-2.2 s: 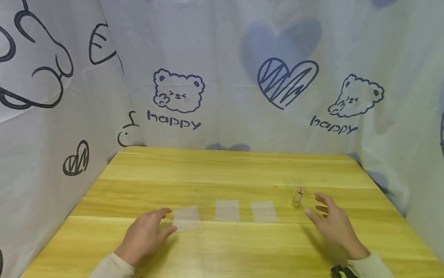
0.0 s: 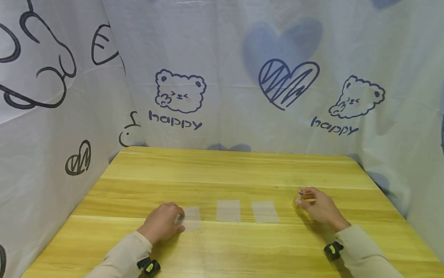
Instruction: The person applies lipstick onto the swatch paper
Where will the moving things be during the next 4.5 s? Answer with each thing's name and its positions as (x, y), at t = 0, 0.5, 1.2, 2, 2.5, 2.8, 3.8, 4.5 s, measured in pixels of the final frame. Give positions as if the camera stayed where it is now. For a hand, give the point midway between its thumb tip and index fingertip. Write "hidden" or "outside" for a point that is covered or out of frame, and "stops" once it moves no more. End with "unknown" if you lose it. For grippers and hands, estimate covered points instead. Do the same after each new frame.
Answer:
lipstick tube with red tip: (302, 195) (302, 194) (301, 195) (300, 193) (297, 192) (294, 192) (278, 195) (270, 199)
clear pinkish lipstick cap: (297, 202) (297, 202) (296, 202) (295, 202) (296, 186) (294, 186) (273, 190) (261, 198)
left hand: (185, 219) (184, 218) (184, 219) (184, 220) (185, 219) (187, 213) (199, 205) (212, 205)
right hand: (292, 193) (291, 196) (292, 196) (292, 197) (290, 193) (287, 193) (273, 195) (262, 199)

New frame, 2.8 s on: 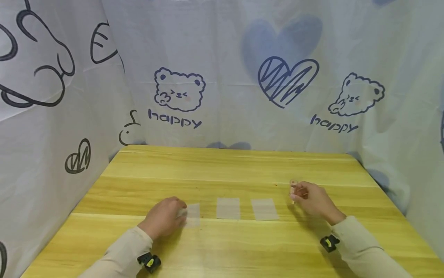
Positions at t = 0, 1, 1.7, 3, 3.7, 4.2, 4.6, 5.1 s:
lipstick tube with red tip: (293, 190) (278, 193) (270, 197) (248, 200) (238, 203) (236, 205) stops
clear pinkish lipstick cap: (293, 184) (273, 187) (261, 196) (237, 200) (226, 203) stops
left hand: (187, 211) (199, 203) (211, 203) (223, 201) (225, 201) (224, 204) stops
right hand: (287, 191) (272, 193) (261, 197) (242, 198) (232, 202) stops

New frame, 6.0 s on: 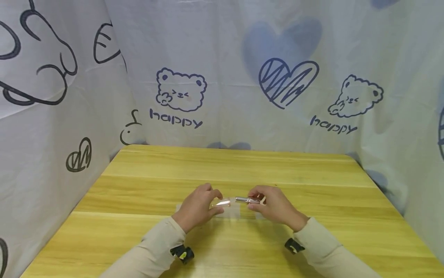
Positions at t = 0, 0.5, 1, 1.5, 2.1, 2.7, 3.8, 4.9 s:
lipstick tube with red tip: (248, 201) (255, 200) (260, 200) (261, 201) (264, 202) (264, 204) (263, 203) (251, 195)
clear pinkish lipstick cap: (223, 203) (224, 205) (224, 205) (224, 209) (222, 216) (219, 222) (219, 225) (219, 229)
left hand: (222, 202) (222, 204) (222, 207) (223, 210) (220, 218) (220, 224) (223, 225) (231, 194)
right hand: (245, 199) (251, 199) (256, 200) (258, 200) (260, 202) (260, 205) (259, 203) (249, 196)

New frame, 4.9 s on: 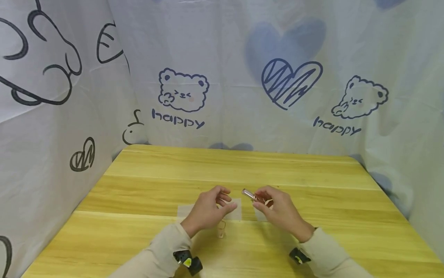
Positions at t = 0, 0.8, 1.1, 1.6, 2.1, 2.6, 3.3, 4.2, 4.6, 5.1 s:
lipstick tube with red tip: (253, 196) (242, 197) (242, 198) (241, 198) (239, 197) (240, 198) (240, 197) (237, 197) (237, 193) (237, 190)
left hand: (232, 195) (233, 189) (233, 189) (233, 190) (232, 189) (232, 190) (231, 189) (232, 190) (228, 187) (219, 191)
right hand: (250, 197) (240, 197) (240, 198) (238, 196) (238, 195) (239, 197) (239, 196) (240, 196) (241, 192) (238, 189)

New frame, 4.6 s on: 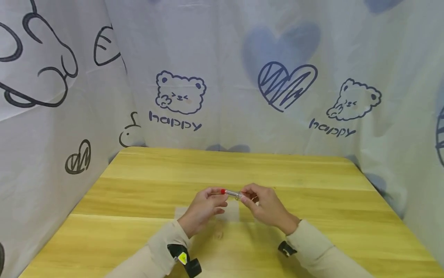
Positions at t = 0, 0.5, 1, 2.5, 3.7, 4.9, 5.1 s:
lipstick tube with red tip: (234, 195) (234, 192) (232, 190) (221, 190) (209, 194) (206, 198) (206, 199)
translucent square swatch paper: (180, 212) (180, 212) (180, 212) (198, 208) stops
left hand: (225, 189) (216, 193) (207, 199) (192, 211) (191, 203) stops
right hand: (238, 193) (235, 190) (232, 189) (221, 189) (209, 190) (206, 193) (206, 195)

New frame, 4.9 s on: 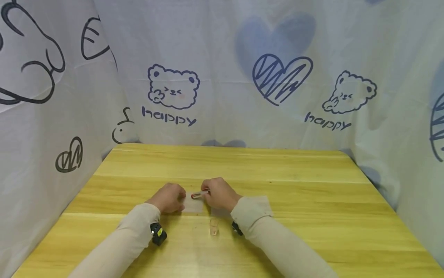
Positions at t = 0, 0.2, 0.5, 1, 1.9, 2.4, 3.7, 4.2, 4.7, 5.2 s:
lipstick tube with red tip: (201, 194) (201, 195) (199, 198) (197, 204) (204, 197) (215, 192) (232, 191) (232, 191) (232, 192) (231, 196)
left hand: (186, 199) (185, 199) (186, 199) (185, 198) (186, 198) (196, 195) (215, 201) stops
right hand: (201, 190) (201, 191) (201, 194) (199, 199) (205, 194) (215, 189) (232, 187) (231, 187) (231, 189) (231, 192)

